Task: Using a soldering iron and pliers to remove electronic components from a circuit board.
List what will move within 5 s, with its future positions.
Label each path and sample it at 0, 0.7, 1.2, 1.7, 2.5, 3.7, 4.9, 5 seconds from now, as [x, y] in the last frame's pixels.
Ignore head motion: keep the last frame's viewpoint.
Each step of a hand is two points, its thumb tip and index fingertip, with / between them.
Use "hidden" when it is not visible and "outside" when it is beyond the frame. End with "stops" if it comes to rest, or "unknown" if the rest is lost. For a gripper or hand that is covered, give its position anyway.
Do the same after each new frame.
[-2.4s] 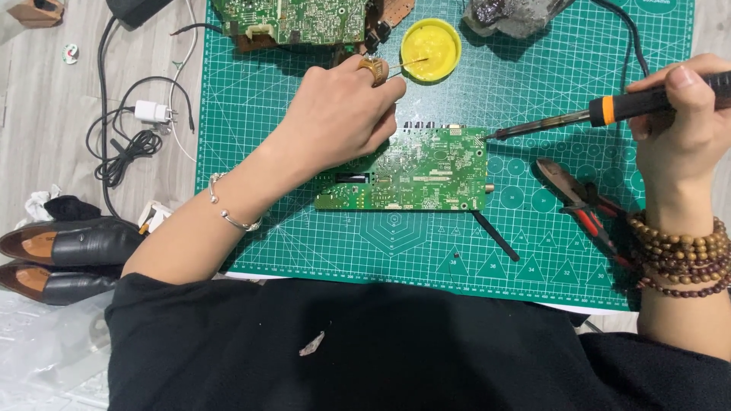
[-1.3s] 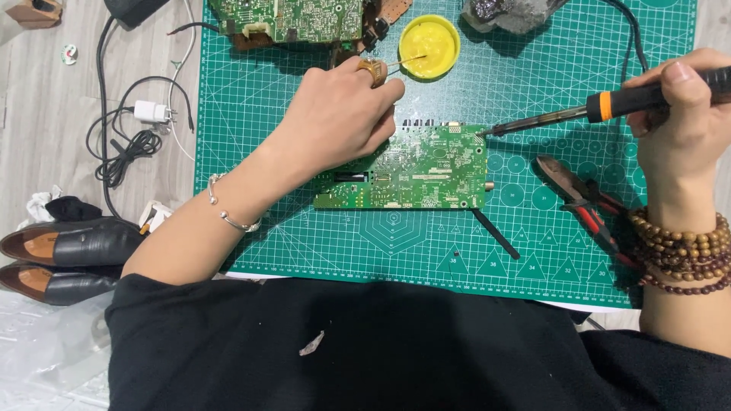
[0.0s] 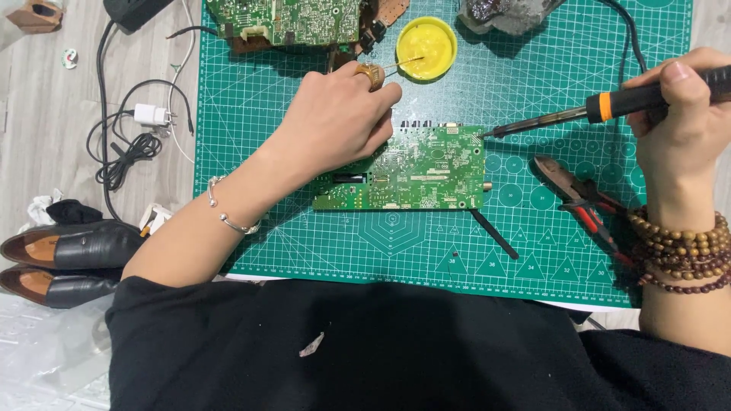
black and orange soldering iron: [614, 104] [614, 103] [698, 11] [659, 45] [654, 35] [643, 46] [600, 34] [600, 34]
left hand: [386, 107]/[375, 99] [385, 105]/[375, 97] [380, 96]/[371, 85] [375, 95]/[372, 88] [380, 94]/[378, 78] [376, 98]/[362, 89] [337, 95]/[320, 80] [351, 107]/[325, 88]
right hand: [680, 65]/[657, 79] [677, 61]/[660, 75] outside [694, 45]/[656, 56] [701, 32]/[631, 47] [630, 65]/[644, 25] [535, 179]/[546, 165] [503, 224]/[532, 212]

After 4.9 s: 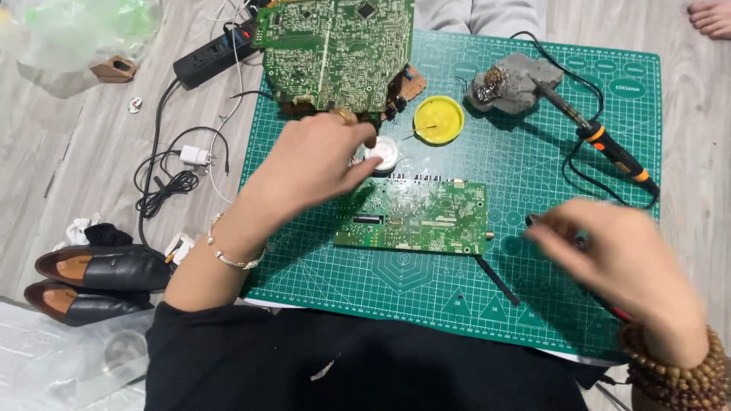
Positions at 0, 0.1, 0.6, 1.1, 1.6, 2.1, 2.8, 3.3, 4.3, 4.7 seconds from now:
black tweezers: [497, 280] [497, 280] [485, 272] [482, 270] [485, 271] [485, 264] [487, 264] [483, 278] [479, 251] [479, 251]
left hand: [372, 155]/[358, 141] [380, 165]/[360, 147] [383, 169]/[365, 150] [365, 167]/[359, 144] [443, 295]/[440, 292] [446, 300]/[439, 297] [437, 305]/[432, 301] [423, 275]/[419, 260] [434, 306]/[429, 299] [436, 302]/[440, 301]
right hand: [535, 241]/[544, 231] [505, 279]/[531, 271] [496, 291]/[515, 286] [495, 289]/[504, 280] [497, 286]/[504, 278] [497, 281]/[503, 275] [495, 281]/[500, 273] [498, 300]/[501, 295] [454, 322]/[465, 313] [439, 303]/[458, 314]

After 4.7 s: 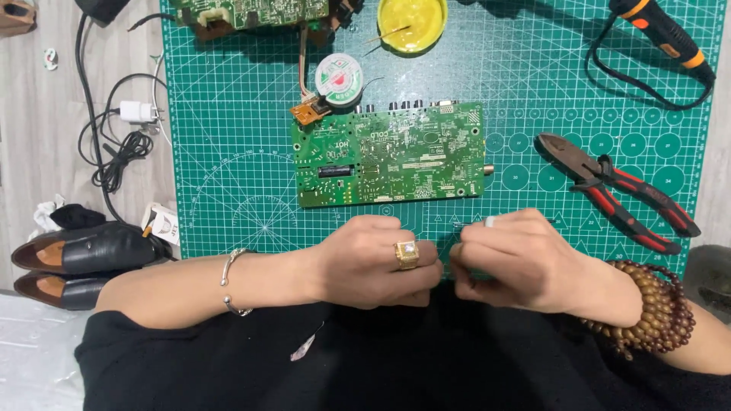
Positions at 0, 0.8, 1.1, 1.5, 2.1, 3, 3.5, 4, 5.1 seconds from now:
left hand: [436, 271]/[443, 267] [447, 287]/[448, 281] [447, 298]/[439, 286] [442, 298]/[441, 285] [452, 310]/[442, 298] [447, 284]/[441, 277] [443, 282]/[448, 281] [437, 282]/[446, 274] [444, 255]/[428, 250]
right hand: [443, 263]/[469, 275] [452, 288]/[454, 284] [445, 297]/[449, 291] [447, 292]/[452, 292] [476, 322]/[467, 293] [453, 277]/[458, 283] [455, 276]/[459, 277] [453, 273]/[459, 280] [474, 243]/[478, 259]

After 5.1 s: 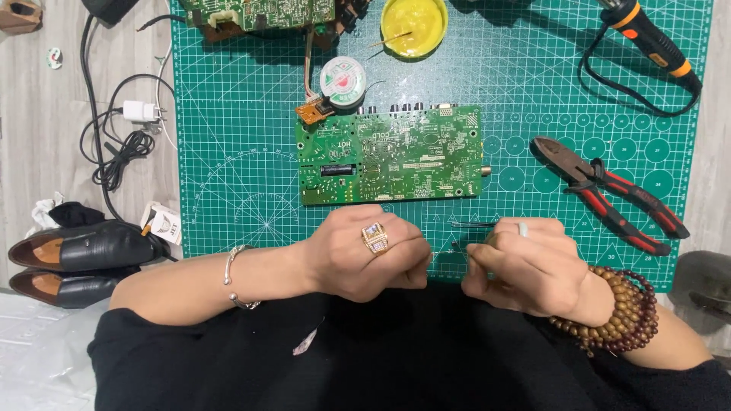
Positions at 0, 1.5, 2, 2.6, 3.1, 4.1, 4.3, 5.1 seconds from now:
red and black pliers: [591, 182] [591, 182] [591, 182] [591, 182] [591, 182] [591, 182] [591, 182] [636, 193]
left hand: [440, 252]/[424, 248] [429, 201]/[420, 201] [436, 211]/[436, 195] [425, 177]/[427, 167] [428, 181]/[427, 175] [435, 202]/[442, 192] [418, 189]/[415, 192] [408, 201]/[401, 211]
right hand: [468, 242]/[472, 258] [471, 203]/[475, 202] [471, 210]/[468, 212] [487, 184]/[492, 188] [484, 189]/[492, 197] [484, 205]/[485, 201] [589, 144]/[596, 145] [630, 228]/[660, 185]

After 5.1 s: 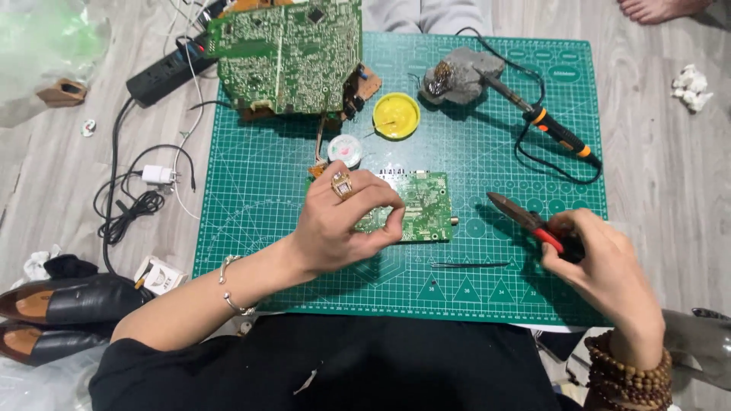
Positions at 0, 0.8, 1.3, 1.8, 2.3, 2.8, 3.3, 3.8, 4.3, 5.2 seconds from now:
red and black pliers: [544, 233] [502, 187] [467, 226] [448, 236] [438, 236] [437, 237] [437, 238] [444, 236] [459, 227] [454, 231]
left hand: [398, 207]/[396, 204] [388, 183]/[392, 189] [381, 172]/[388, 178] [385, 171]/[389, 175] [386, 172]/[389, 174] [392, 180]/[395, 179] [394, 175]/[397, 172] [394, 173]/[397, 171] [393, 170]/[399, 158] [396, 172]/[400, 168]
right hand: [546, 257]/[554, 224] [505, 182]/[494, 181] [483, 215]/[472, 209] [465, 227]/[455, 222] [455, 232]/[449, 224] [448, 231]/[444, 221] [445, 225]/[442, 217] [450, 224]/[444, 214] [460, 211]/[458, 205] [454, 220]/[451, 210]

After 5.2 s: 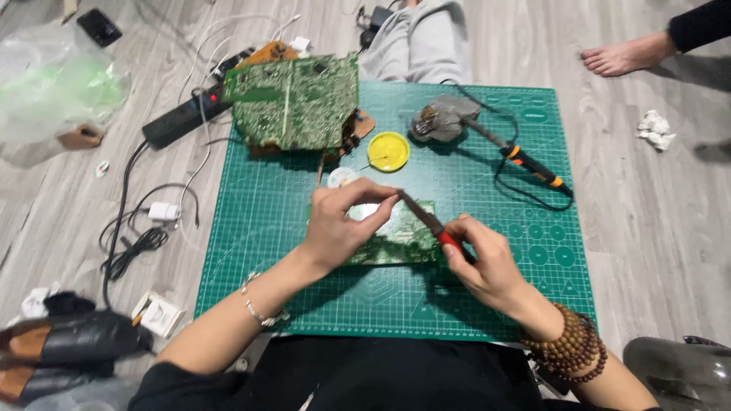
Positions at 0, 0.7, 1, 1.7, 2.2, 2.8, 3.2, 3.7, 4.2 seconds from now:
red and black pliers: [443, 235] [438, 242] [447, 234] [442, 235] [440, 234] [443, 236] [445, 232] [466, 210] [465, 205]
left hand: [392, 198]/[396, 193] [381, 213]/[384, 203] [395, 194]/[399, 186] [394, 198]/[399, 194] [396, 200]/[398, 197] [394, 200]/[397, 198] [394, 196]/[398, 194] [394, 198]/[400, 195] [418, 231]/[428, 225]
right hand: [445, 243]/[442, 236] [428, 256]/[433, 251] [439, 239]/[446, 237] [444, 242]/[441, 249] [444, 239]/[442, 245] [438, 242]/[443, 243] [440, 236]/[446, 241] [463, 216]/[480, 220] [439, 239]/[433, 231]

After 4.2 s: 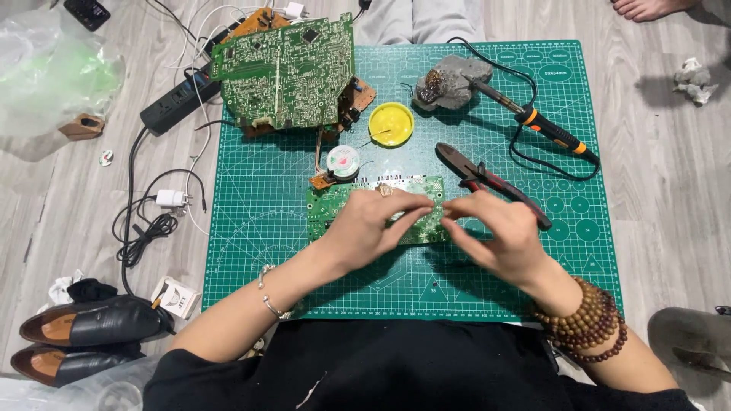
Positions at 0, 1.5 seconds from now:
left hand: [423, 208]/[435, 201] [418, 220]/[422, 214]
right hand: [447, 214]/[441, 207] [494, 186]/[494, 187]

